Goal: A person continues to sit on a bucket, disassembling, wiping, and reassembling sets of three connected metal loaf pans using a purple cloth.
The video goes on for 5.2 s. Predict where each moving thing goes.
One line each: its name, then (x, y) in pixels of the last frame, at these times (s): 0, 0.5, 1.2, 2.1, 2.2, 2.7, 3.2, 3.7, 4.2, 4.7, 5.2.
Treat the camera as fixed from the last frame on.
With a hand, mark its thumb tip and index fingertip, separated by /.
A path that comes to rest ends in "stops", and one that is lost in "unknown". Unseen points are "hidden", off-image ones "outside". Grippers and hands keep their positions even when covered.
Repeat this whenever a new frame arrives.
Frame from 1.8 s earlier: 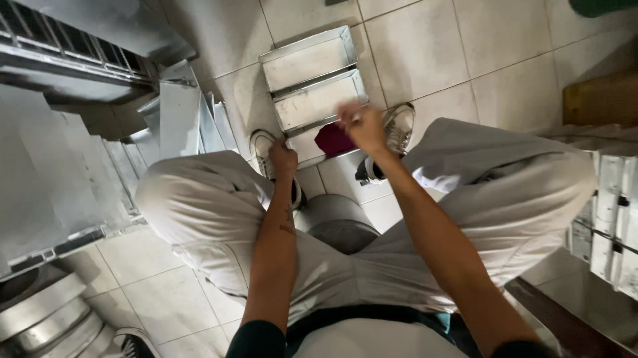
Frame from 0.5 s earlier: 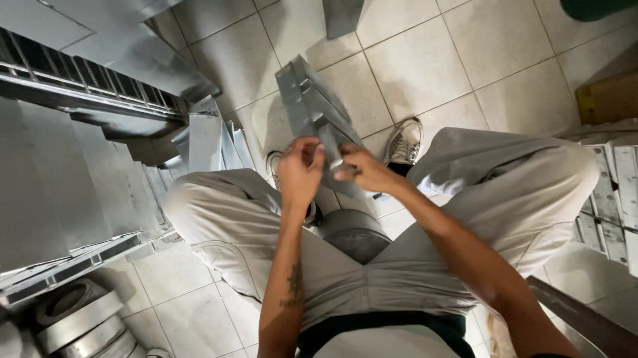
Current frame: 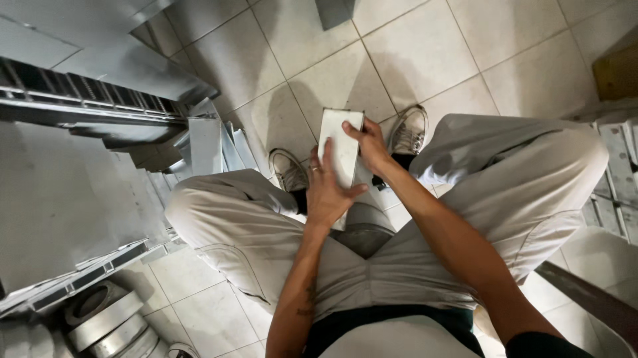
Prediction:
set of three connected metal loaf pans: (341, 154) (332, 137) (329, 130) (333, 136) (332, 133) (327, 140) (336, 137) (336, 141) stops
purple cloth: hidden (362, 132) (354, 124) (366, 113) (362, 116) (363, 117) (373, 118) (326, 178) (323, 207) (334, 177) (344, 172)
left hand: (363, 189)/(327, 142) (340, 167)/(327, 120) (339, 146)/(323, 116) (342, 145)/(326, 117) (340, 146)/(324, 116) (338, 147)/(321, 119) (348, 148)/(334, 118) (335, 143)/(317, 117) (337, 144)/(318, 118) (325, 146)/(320, 123) (334, 146)/(331, 124)
right hand: (341, 127)/(342, 127) (366, 123)/(372, 118) (327, 160)/(331, 147) (337, 144)/(339, 136) (332, 158)/(336, 148) (330, 156)/(329, 138) (341, 147)/(338, 123) (316, 194)/(317, 198) (313, 195)/(313, 199) (340, 159)/(322, 155) (351, 151)/(332, 148)

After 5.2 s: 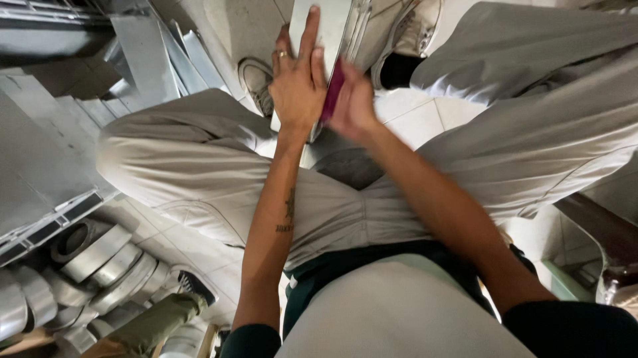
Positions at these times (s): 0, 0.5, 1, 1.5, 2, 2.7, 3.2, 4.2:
purple cloth: (333, 92) (334, 91) (330, 98) (337, 78) (325, 97) (361, 12) (367, 8) (352, 16)
left hand: (318, 54)/(311, 17) (321, 53)/(314, 15) (317, 52)/(311, 13) (318, 50)/(314, 12) (304, 45)/(297, 7) (335, 64)/(305, 7) (330, 61)/(303, 9) (329, 60)/(300, 11)
right hand: (342, 60)/(315, 56) (347, 60)/(323, 57) (338, 69)/(317, 68) (348, 52)/(321, 43) (340, 78)/(331, 86) (319, 75)/(324, 58) (318, 61)/(313, 33) (314, 77)/(327, 72)

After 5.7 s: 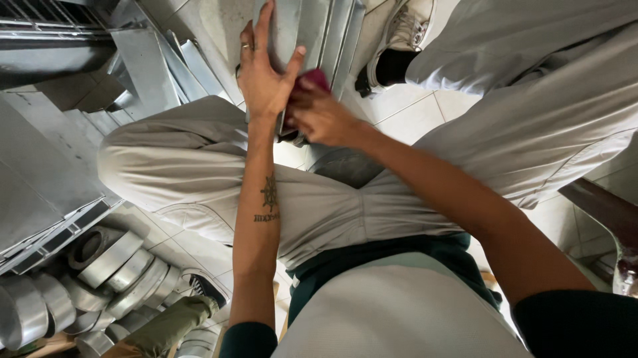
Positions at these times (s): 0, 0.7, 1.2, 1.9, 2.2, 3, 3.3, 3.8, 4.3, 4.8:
set of three connected metal loaf pans: (309, 45) (300, 56) (313, 60) (300, 70) (313, 97) (343, 57) (355, 32) (342, 43) (327, 42) (324, 43)
purple cloth: (311, 84) (313, 53) (334, 28) (316, 61) (305, 66) outside (357, 39) (347, 27) (345, 4) (329, 6)
left hand: (302, 54)/(267, 12) (280, 53)/(269, 18) (302, 62)/(295, 24) (285, 78)/(278, 25) (296, 54)/(287, 54) (300, 62)/(274, 90) (299, 66)/(282, 98) (293, 72)/(294, 98) (277, 81)/(271, 109) (281, 83)/(287, 59)
right hand: (294, 124)/(293, 127) (328, 32)/(306, 31) outside (299, 68)/(309, 69) (294, 91)/(304, 82) outside/(413, 14) (335, 111)/(326, 80) (335, 97)/(327, 60) (336, 58)/(331, 32) (326, 64)/(317, 39)

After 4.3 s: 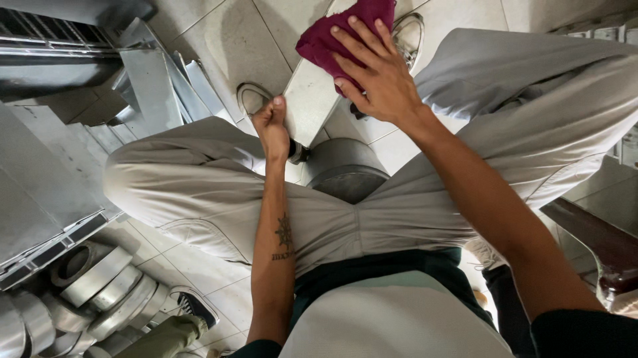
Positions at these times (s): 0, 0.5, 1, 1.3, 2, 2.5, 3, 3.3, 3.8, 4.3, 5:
set of three connected metal loaf pans: (327, 70) (324, 70) (324, 69) (341, 66) (327, 67) (327, 65) (338, 50) (324, 55) (325, 63) (330, 65) (325, 69)
purple cloth: (345, 38) (330, 39) (333, 33) (325, 79) (335, 28) (330, 29) (314, 87) (351, 42) (336, 98) (338, 101) (320, 45)
left hand: (280, 102)/(273, 128) (283, 105)/(290, 83) (291, 107)/(293, 88) (293, 109)/(295, 100) (285, 87)/(292, 85) (276, 82)/(282, 86) (279, 80)/(282, 85) (275, 82)/(277, 88) (278, 86)/(281, 92) (284, 87)/(286, 94) (293, 93)/(292, 101)
right hand: (335, 84)/(331, 61) (327, 89)/(319, 67) (333, 82)/(319, 58) (316, 119)/(304, 89) (339, 71)/(322, 55) (329, 75)/(315, 64) (309, 126)/(311, 96) (330, 73)/(357, 45) (342, 69)/(331, 74) (366, 74)/(342, 69) (315, 95)/(302, 71)

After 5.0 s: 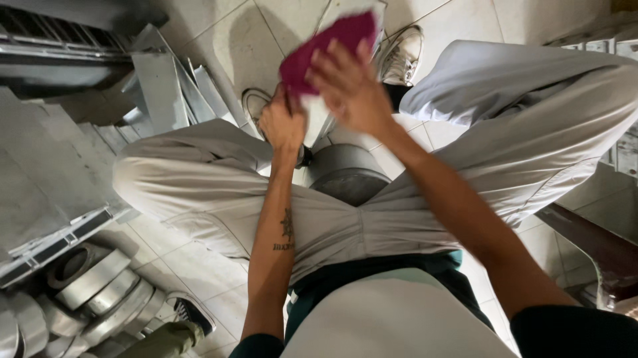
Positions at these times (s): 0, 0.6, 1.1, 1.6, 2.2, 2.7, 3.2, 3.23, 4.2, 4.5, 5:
set of three connected metal loaf pans: (329, 76) (336, 77) (338, 75) (338, 74) (352, 76) (348, 78) (345, 77) (345, 76) (339, 71) (333, 74) (334, 73)
purple cloth: (325, 52) (350, 36) (352, 40) (368, 25) (393, 7) (355, 55) (358, 42) (359, 41) (338, 100) (373, 88) (380, 52)
left hand: (298, 98)/(296, 106) (296, 94)/(299, 100) (298, 96)/(300, 102) (297, 95)/(298, 105) (306, 107)/(294, 129) (324, 79)/(329, 81) (324, 77)/(315, 98) (323, 78)/(314, 99) (298, 87)/(302, 91) (292, 84)/(296, 89) (291, 87)/(295, 90)
right hand: (319, 99)/(307, 76) (342, 82)/(328, 56) (342, 75)/(337, 46) (361, 54)/(350, 43) (406, 36)/(392, 16) (378, 63)/(366, 44) (359, 70)/(355, 60) (360, 67)/(358, 55) (331, 124)/(332, 112) (371, 90)/(387, 80) (372, 82)/(373, 66)

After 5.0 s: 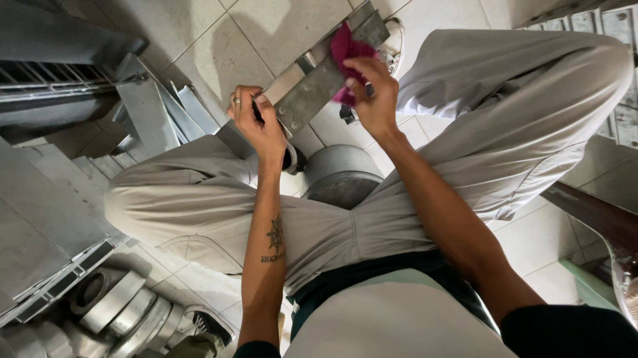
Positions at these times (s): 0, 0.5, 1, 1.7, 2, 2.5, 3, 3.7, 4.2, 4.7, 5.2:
set of three connected metal loaf pans: (304, 86) (304, 85) (309, 93) (309, 97) (300, 98) (288, 98) (281, 96) (329, 62) (330, 77) (320, 77) (316, 73)
purple cloth: (350, 58) (346, 53) (334, 63) (344, 60) (328, 78) (331, 61) (322, 66) (414, 33) (369, 62) (355, 78) (357, 77)
left hand: (262, 105)/(267, 107) (261, 104)/(267, 111) (280, 104)/(282, 112) (269, 109)/(269, 127) (249, 109)/(252, 124) (228, 110)/(232, 109) (263, 101)/(249, 87) (295, 88)/(292, 107) (307, 118)/(309, 134) (288, 120)/(298, 140) (295, 109)/(297, 112)
right hand: (347, 87)/(344, 72) (346, 88)/(337, 76) (359, 90)/(343, 79) (351, 71)/(351, 70) (337, 96)/(334, 81) (338, 94)/(339, 83) (330, 97)/(331, 90) (415, 62)/(422, 53) (369, 84)/(375, 77) (352, 87)/(353, 68) (351, 91)/(350, 78)

